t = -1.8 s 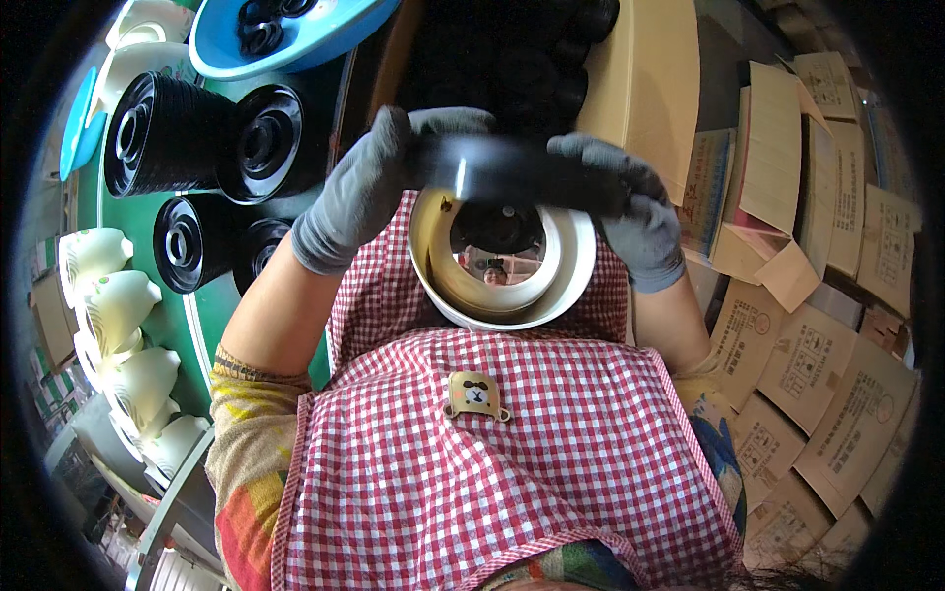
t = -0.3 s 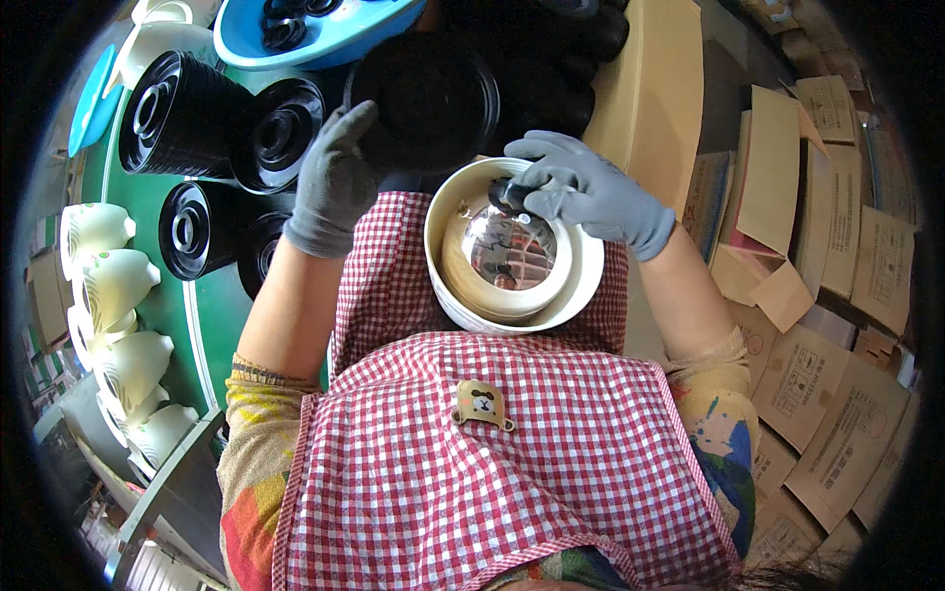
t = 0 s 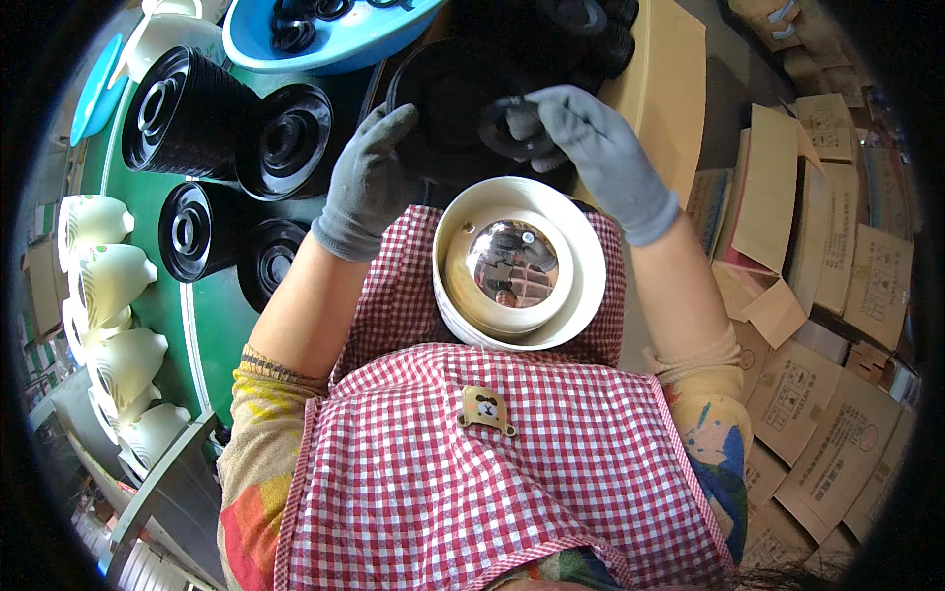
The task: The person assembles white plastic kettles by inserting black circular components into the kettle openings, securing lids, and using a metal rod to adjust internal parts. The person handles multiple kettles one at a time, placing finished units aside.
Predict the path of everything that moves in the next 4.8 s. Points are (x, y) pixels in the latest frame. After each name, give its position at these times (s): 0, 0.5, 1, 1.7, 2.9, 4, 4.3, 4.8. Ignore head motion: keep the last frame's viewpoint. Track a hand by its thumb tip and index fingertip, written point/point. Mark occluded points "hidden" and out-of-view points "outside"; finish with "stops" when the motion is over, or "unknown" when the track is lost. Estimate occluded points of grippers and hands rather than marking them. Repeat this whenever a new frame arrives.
black round kettle base: (461, 112) (482, 102) (490, 101) (502, 105) (499, 82) (531, 100) (532, 92) (536, 100)
small black ring: (511, 127) (489, 102) (514, 109) (509, 99) hidden (534, 94) (535, 86) (538, 96)
left hand: (419, 139)/(423, 107) (459, 156)/(449, 92) (431, 91)/(460, 83) (439, 97)/(471, 78) (472, 113)/(458, 72) (525, 112)/(470, 45) (516, 89)/(471, 40) (506, 91)/(471, 47)
right hand: (542, 111)/(516, 110) (490, 88)/(489, 64) (520, 109)/(507, 57) (514, 89)/(524, 54) (501, 94)/(537, 88) (556, 97)/(573, 83) (557, 86)/(586, 73) (558, 95)/(577, 83)

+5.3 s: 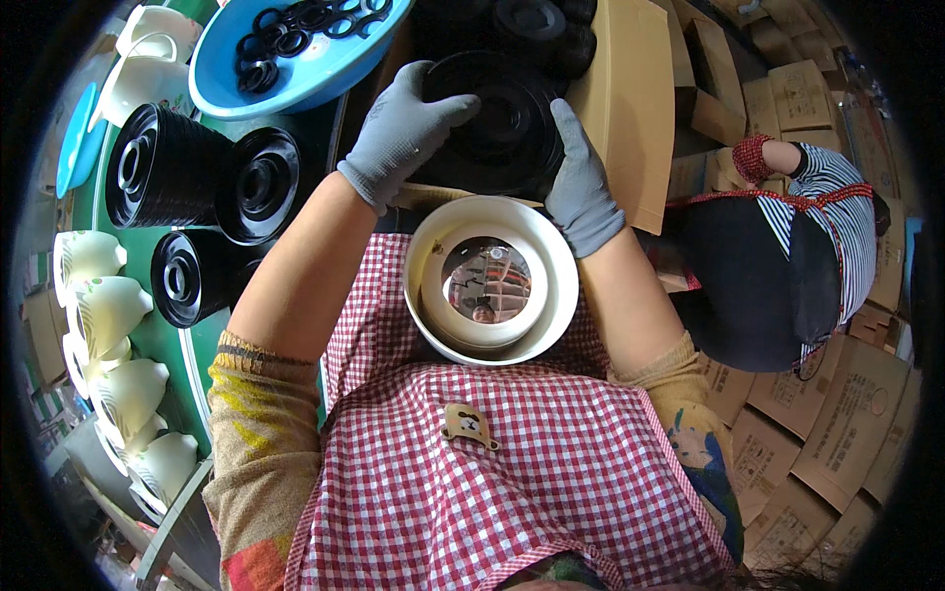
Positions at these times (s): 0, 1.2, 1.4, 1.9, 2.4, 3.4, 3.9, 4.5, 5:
black round kettle base: (492, 121) (501, 128) (499, 128) (497, 132) (498, 127) (521, 157) (526, 170) (528, 170) (549, 174)
small black ring: (498, 117) (504, 122) (502, 122) (505, 126) (504, 120) hidden hidden hidden (547, 161)
left hand: (472, 103)/(437, 68) (473, 130)/(462, 73) (463, 133)/(469, 89) (453, 124)/(460, 87) (450, 106)/(456, 70) (503, 245)/(548, 139) (499, 253)/(545, 160) (503, 269)/(548, 164) (515, 266)/(563, 138)
right hand: (560, 102)/(516, 92) (518, 106)/(517, 75) (509, 110)/(514, 78) (501, 163)/(502, 81) (507, 143)/(530, 50) (609, 134)/(559, 112) (615, 160)/(565, 132) (612, 148)/(561, 125) (625, 157)/(579, 128)

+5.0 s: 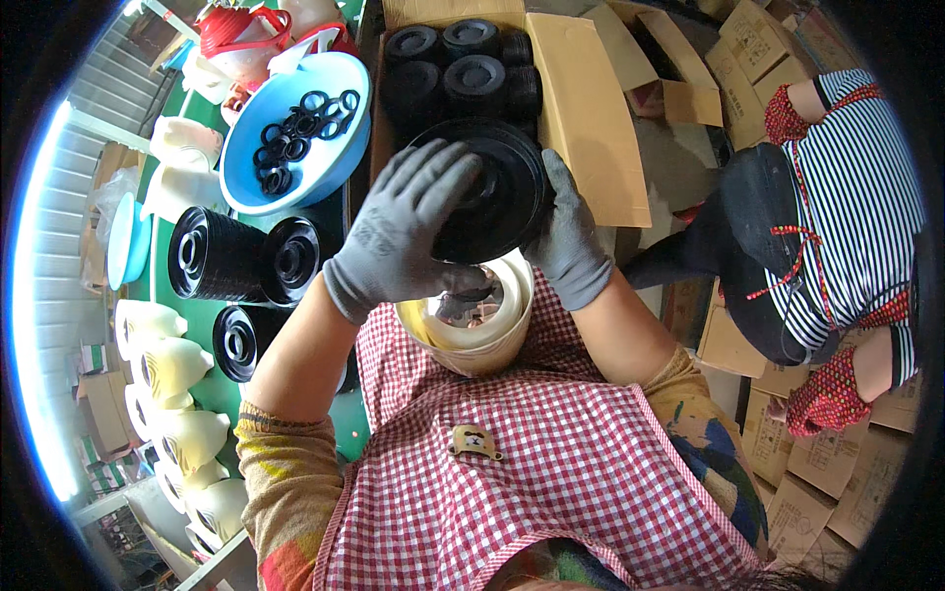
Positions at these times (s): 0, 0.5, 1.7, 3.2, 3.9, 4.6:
white plastic kettle: (472, 321) (464, 291) (331, 265) (392, 248) (388, 255) (462, 197)
black round kettle base: (481, 191) (513, 163) (519, 232) (527, 248) (524, 240) (540, 248)
small black ring: (475, 180) (512, 155) (517, 229) hidden (520, 240) hidden
left hand: (472, 272)/(464, 155) (429, 363)/(430, 321) (312, 348)/(279, 319) (354, 263)/(366, 238) (289, 222)/(313, 223) (416, 121)/(419, 100)
right hand: (554, 155)/(507, 147) (584, 155)/(549, 142) (531, 175)/(533, 156) (461, 156)/(431, 140) (556, 204)/(543, 209) (559, 201)/(538, 199)

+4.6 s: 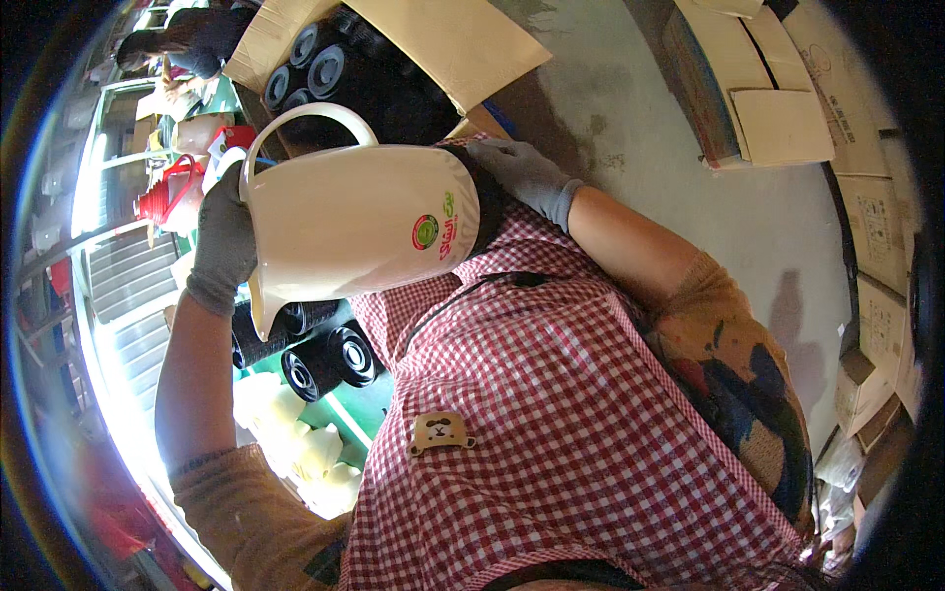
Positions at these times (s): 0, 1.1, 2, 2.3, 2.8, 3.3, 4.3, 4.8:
white plastic kettle: (362, 222) (377, 221) (339, 229) (333, 261) (315, 275) (352, 280) (381, 281) (341, 294)
black round kettle base: (481, 201) (484, 203) (452, 109) (440, 208) (383, 184) (437, 175) (474, 142) (382, 141)
left hand: (281, 198)/(273, 176) (301, 197)/(290, 170) (218, 262)/(217, 232) (254, 292)/(253, 262) (247, 305)/(244, 269) (270, 313)/(265, 270) (310, 330)/(291, 303) (273, 330)/(270, 305)
right hand: (464, 150)/(460, 147) (475, 155)/(462, 146) (414, 162)/(389, 107) (421, 245)/(381, 136) (378, 170)/(322, 101) (405, 135)/(369, 148) (433, 168)/(408, 168) (399, 143)/(341, 149)

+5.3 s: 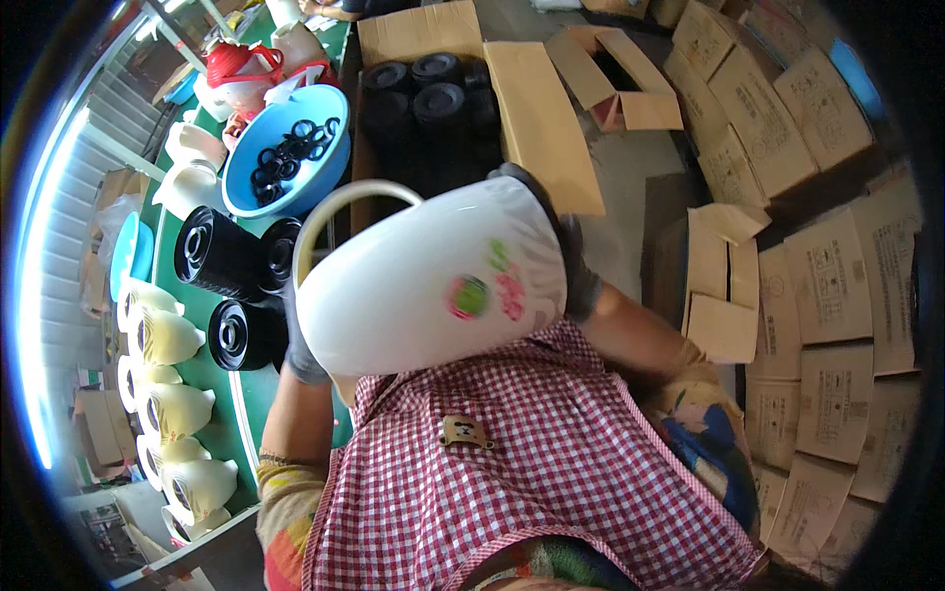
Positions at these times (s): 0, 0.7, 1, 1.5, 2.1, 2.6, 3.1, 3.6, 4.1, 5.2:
white plastic kettle: (431, 278) (456, 297) (437, 230) (430, 256) (430, 309) (427, 297) (429, 315) (411, 327) (440, 281) (419, 325)
black round kettle base: (539, 207) (481, 198) (454, 194) (408, 190) (422, 272) (421, 271) (423, 284) (405, 289) (447, 243) (434, 270)
left hand: (333, 268)/(340, 250) (395, 303)/(369, 251) (381, 248)/(353, 232) (400, 310)/(400, 280) (409, 232)/(417, 221) (428, 231)/(443, 225) (443, 232)/(452, 226) (464, 224)/(462, 227) (470, 223)/(462, 223) (473, 227)/(467, 227)
right hand: (520, 228)/(491, 201) (472, 274)/(460, 228) (528, 187)/(501, 188) (479, 215)/(438, 175) (453, 290)/(413, 230) (448, 278)/(401, 254) (442, 290)/(392, 265) (415, 305)/(371, 286) (395, 318)/(360, 297) (390, 310)/(363, 282)

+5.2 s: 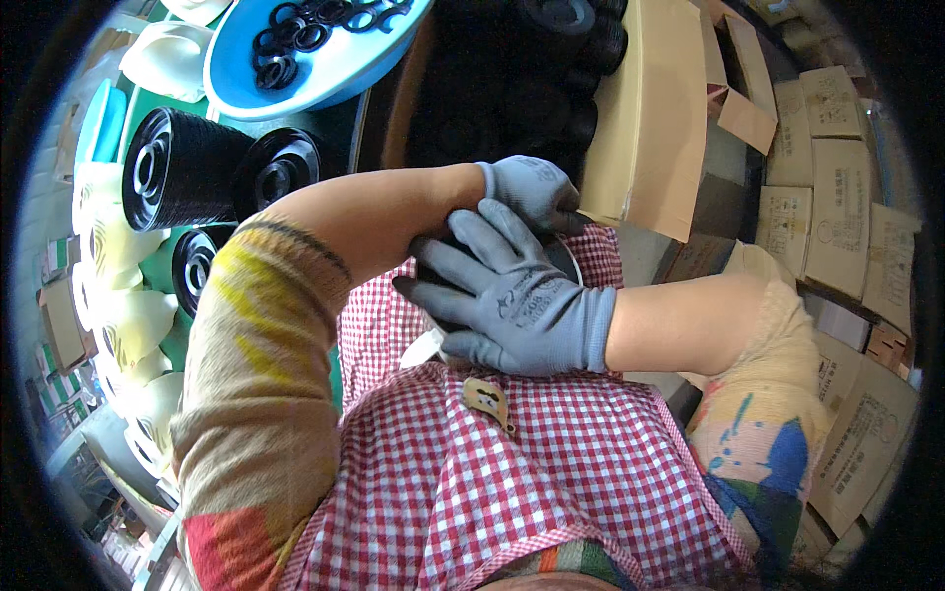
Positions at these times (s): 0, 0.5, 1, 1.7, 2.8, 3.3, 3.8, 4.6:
white plastic kettle: (465, 337) (472, 345) (510, 298) (533, 340) (544, 374) (485, 338) (506, 319) (504, 328)
black round kettle base: (509, 278) (489, 303) (531, 246) (613, 409) (576, 345) (485, 292) (516, 265) (517, 298)
left hand: (570, 222)/(556, 209) (547, 219)/(542, 211) (430, 261)/(434, 251) (398, 343)/(436, 303) (428, 330)/(430, 277) (473, 241)/(496, 198) (405, 154)/(433, 140) (470, 251)/(480, 209)
right hand: (447, 346)/(412, 282) (507, 369)/(445, 316) (549, 220)/(536, 202) (645, 364)/(679, 324) (622, 341)/(614, 263) (499, 361)/(474, 299) (669, 263)/(622, 228) (541, 342)/(522, 240)

